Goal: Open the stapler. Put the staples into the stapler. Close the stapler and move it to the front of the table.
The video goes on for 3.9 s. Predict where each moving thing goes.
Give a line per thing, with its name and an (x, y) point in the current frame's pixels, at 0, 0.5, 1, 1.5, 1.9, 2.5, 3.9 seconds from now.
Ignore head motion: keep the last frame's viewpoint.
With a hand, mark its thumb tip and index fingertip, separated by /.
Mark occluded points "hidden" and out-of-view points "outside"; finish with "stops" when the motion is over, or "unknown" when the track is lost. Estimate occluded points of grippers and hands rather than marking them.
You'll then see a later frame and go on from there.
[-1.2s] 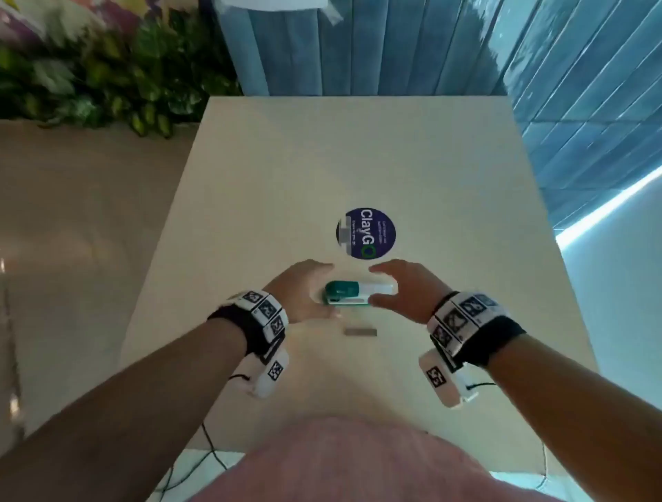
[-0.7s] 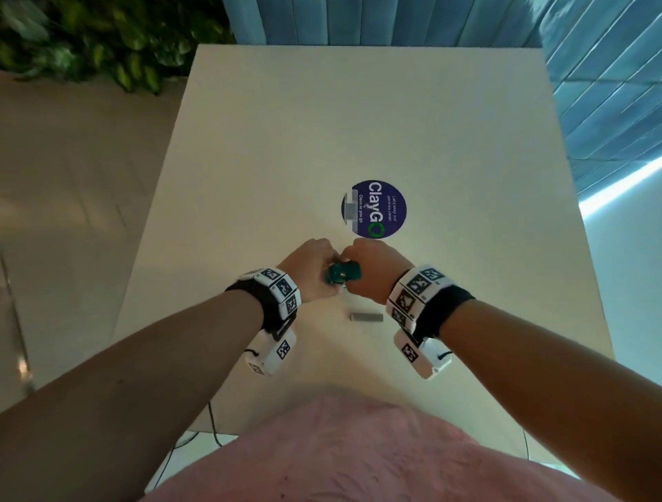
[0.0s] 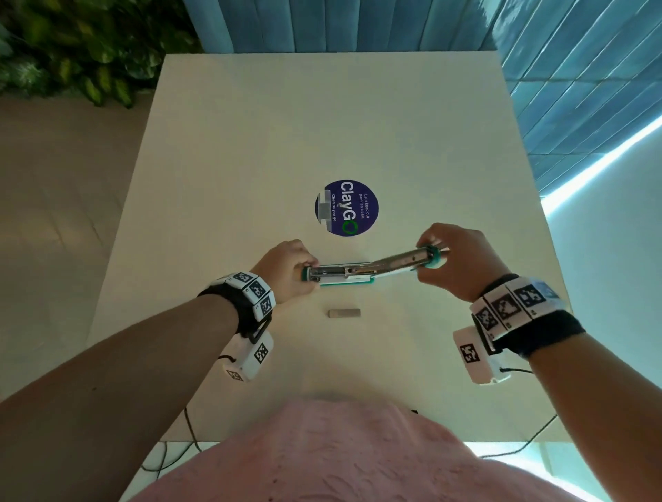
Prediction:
teal and white stapler: (372, 269) (373, 274) (372, 274) (376, 275) (377, 274) (377, 274) (326, 271)
strip of silver staples: (343, 313) (343, 313) (343, 313) (336, 278) (330, 272) (332, 272) hidden
left hand: (317, 287)/(318, 269) (318, 288)/(320, 267) (347, 331)/(346, 307) (331, 287)/(332, 284) (327, 276)/(327, 272) (328, 275)/(327, 274) (307, 286)/(310, 266)
right hand: (422, 271)/(421, 255) (423, 284)/(422, 268) (425, 284)/(420, 270) (424, 283)/(421, 270) (424, 283)/(420, 269) (423, 283)/(420, 271) (321, 276)/(316, 256)

